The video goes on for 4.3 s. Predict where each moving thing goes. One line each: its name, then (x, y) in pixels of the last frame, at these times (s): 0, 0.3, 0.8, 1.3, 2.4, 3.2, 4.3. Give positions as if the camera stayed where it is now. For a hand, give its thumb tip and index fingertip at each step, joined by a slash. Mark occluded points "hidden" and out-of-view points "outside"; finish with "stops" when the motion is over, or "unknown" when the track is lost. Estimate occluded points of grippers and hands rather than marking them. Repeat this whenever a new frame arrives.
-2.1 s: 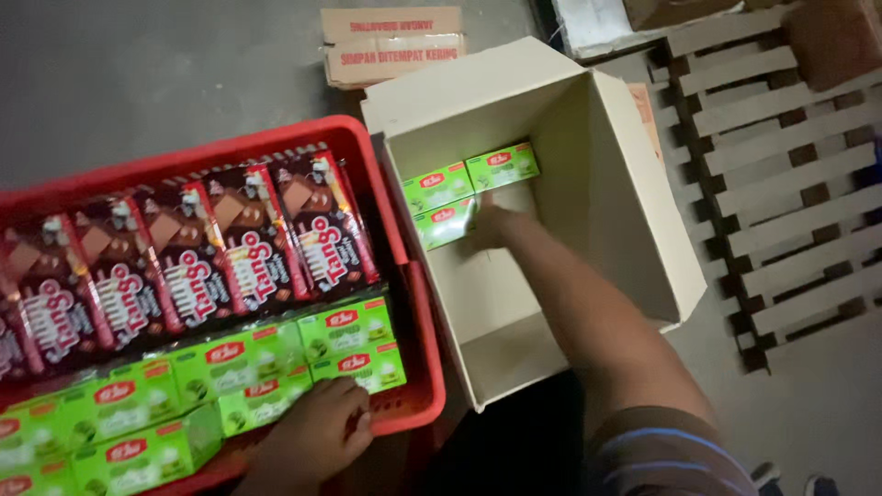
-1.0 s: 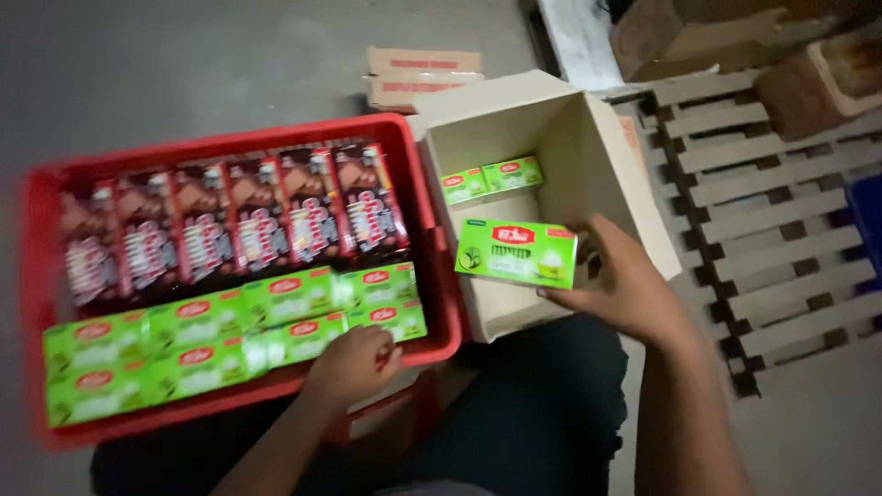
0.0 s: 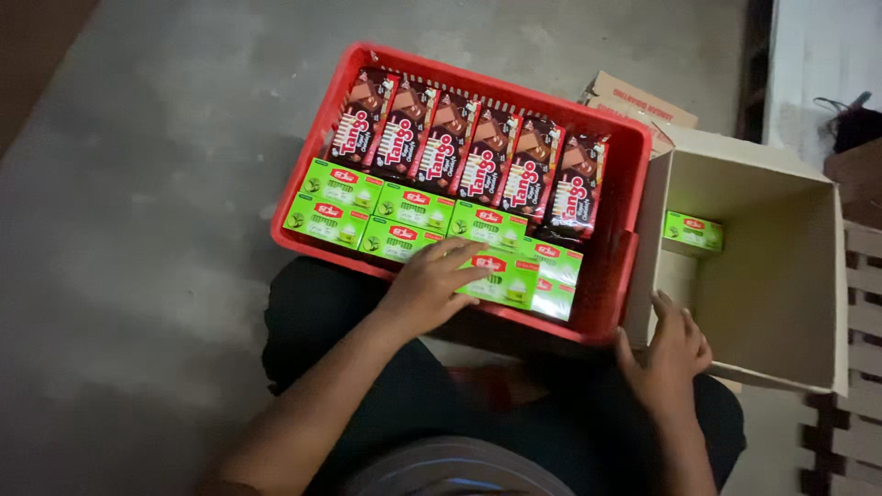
green tea box: (496, 277) (488, 270) (480, 271) (480, 267) (469, 260) stops
left hand: (469, 300)/(489, 272) (467, 289)/(489, 263) (486, 282)/(487, 249) (501, 274)/(504, 239) (391, 226)/(380, 192) (392, 220)/(395, 198) (547, 301)/(556, 290)
right hand: (619, 337)/(654, 295) (610, 348)/(649, 305) (608, 347)/(645, 318) (607, 344)/(644, 319) (481, 264)/(492, 229) (473, 267)/(489, 228) (727, 338)/(722, 326)

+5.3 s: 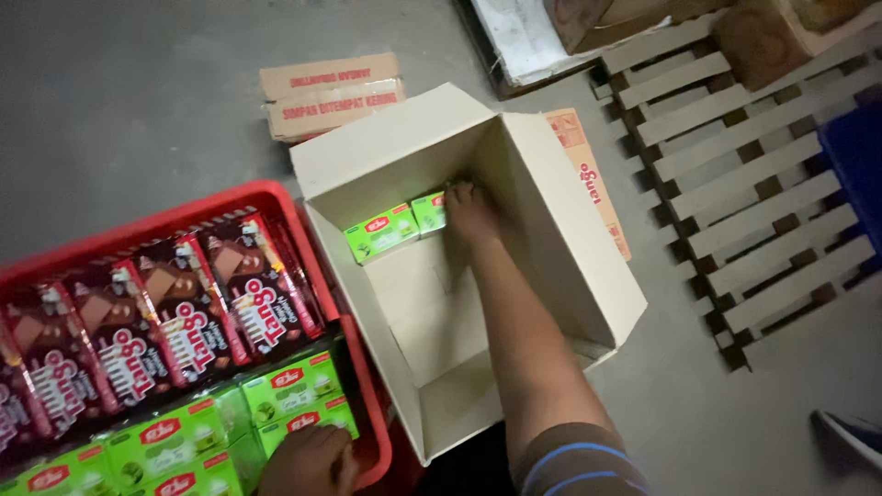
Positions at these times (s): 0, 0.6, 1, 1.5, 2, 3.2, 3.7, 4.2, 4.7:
green tea box: (441, 208) (460, 249) (432, 395) outside (242, 454) (274, 408) stops
left hand: (342, 457)/(339, 461) (345, 453)/(337, 460) (349, 459)/(353, 453) outside (243, 485)/(230, 444) (271, 441)/(256, 399) (342, 482)/(341, 468) (348, 477)/(331, 486) (343, 483)/(329, 483)
right hand: (454, 205)/(453, 188) (464, 273)/(474, 251) (459, 435)/(462, 343) outside (433, 461)/(432, 391) (423, 454)/(421, 387) (427, 463)/(427, 393) (408, 274)/(408, 233) (425, 252)/(412, 231)

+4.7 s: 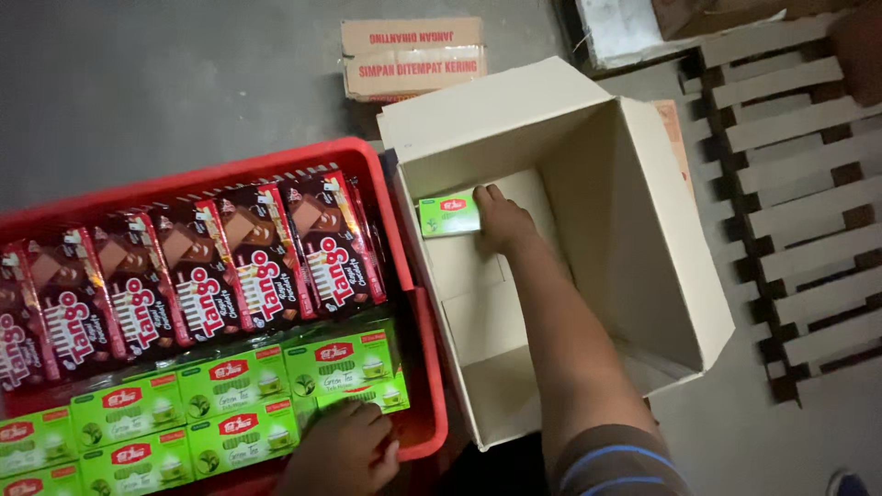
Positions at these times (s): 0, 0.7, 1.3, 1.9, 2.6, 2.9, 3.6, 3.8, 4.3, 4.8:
green tea box: (453, 214) (514, 244) outside outside (353, 397) (359, 403) stops
left hand: (392, 448)/(379, 445) (397, 439)/(377, 443) outside outside (236, 480)/(216, 427) (240, 473)/(218, 422) (105, 491)/(59, 463) (64, 478)/(16, 450) (87, 446)/(41, 418) (123, 441)/(91, 397)
right hand: (492, 232)/(481, 208) (549, 284)/(572, 235) outside outside/(356, 474) (390, 405)/(350, 365) (349, 433)/(340, 365) (319, 433)/(299, 371) (273, 431)/(263, 365) (270, 428)/(271, 361) (271, 426)/(269, 360)

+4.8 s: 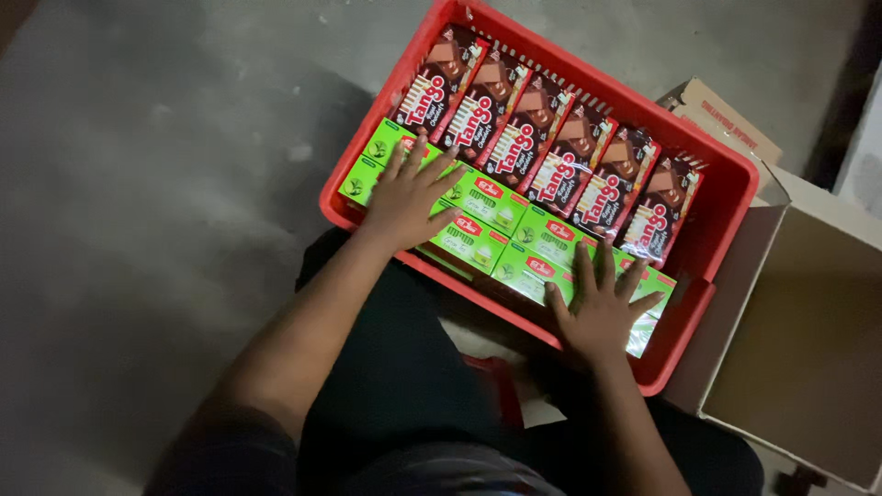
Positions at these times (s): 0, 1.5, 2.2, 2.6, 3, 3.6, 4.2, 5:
white cardboard carton: (799, 331) (778, 334) (826, 358) (804, 342) (802, 383) (815, 378) (794, 345) (800, 347)
left hand: (461, 211)/(463, 170) (713, 448)/(742, 434) (700, 428)/(730, 408) (697, 395)/(731, 373) (819, 310)/(825, 260) (841, 368)/(835, 320) (749, 331)/(769, 284) (765, 337)/(778, 287)
right hand: (550, 285)/(580, 245) (786, 485)/(752, 463) (807, 484)/outside (742, 437)/(772, 414) (714, 486)/(748, 460) (728, 458)/(758, 434) (855, 494)/outside (835, 435)/(853, 454)

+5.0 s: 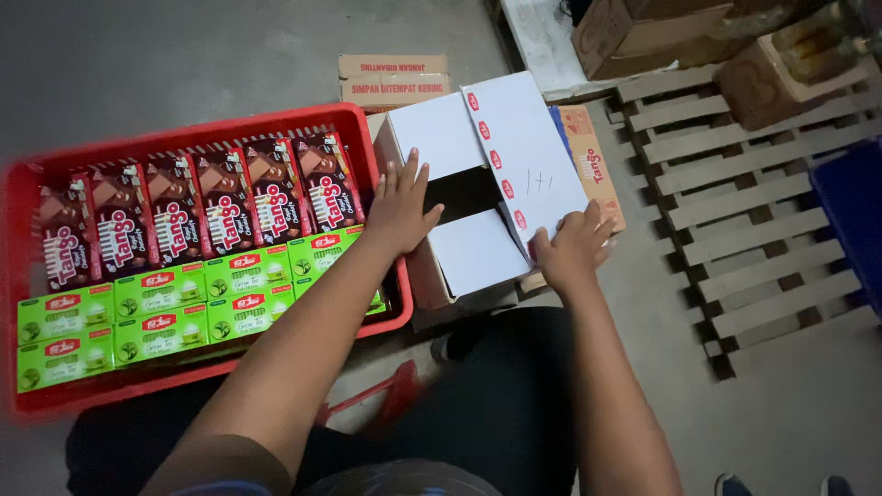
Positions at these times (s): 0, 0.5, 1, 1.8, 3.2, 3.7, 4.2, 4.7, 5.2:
white cardboard carton: (485, 190) (530, 180) (507, 184) (481, 183) (470, 185) stops
left hand: (441, 208)/(425, 167) (451, 203)/(417, 208) (486, 235)/(467, 183) (456, 258)/(451, 214) (270, 313)/(271, 291) (245, 323)/(234, 291) (250, 324)/(240, 289) (245, 322)/(236, 290) (241, 320)/(235, 290)
right hand: (539, 229)/(562, 231) (593, 219)/(613, 205) (553, 226)/(580, 213) (493, 254)/(535, 214) (344, 299)/(323, 271) (328, 303)/(322, 275) (326, 304)/(322, 265) stops

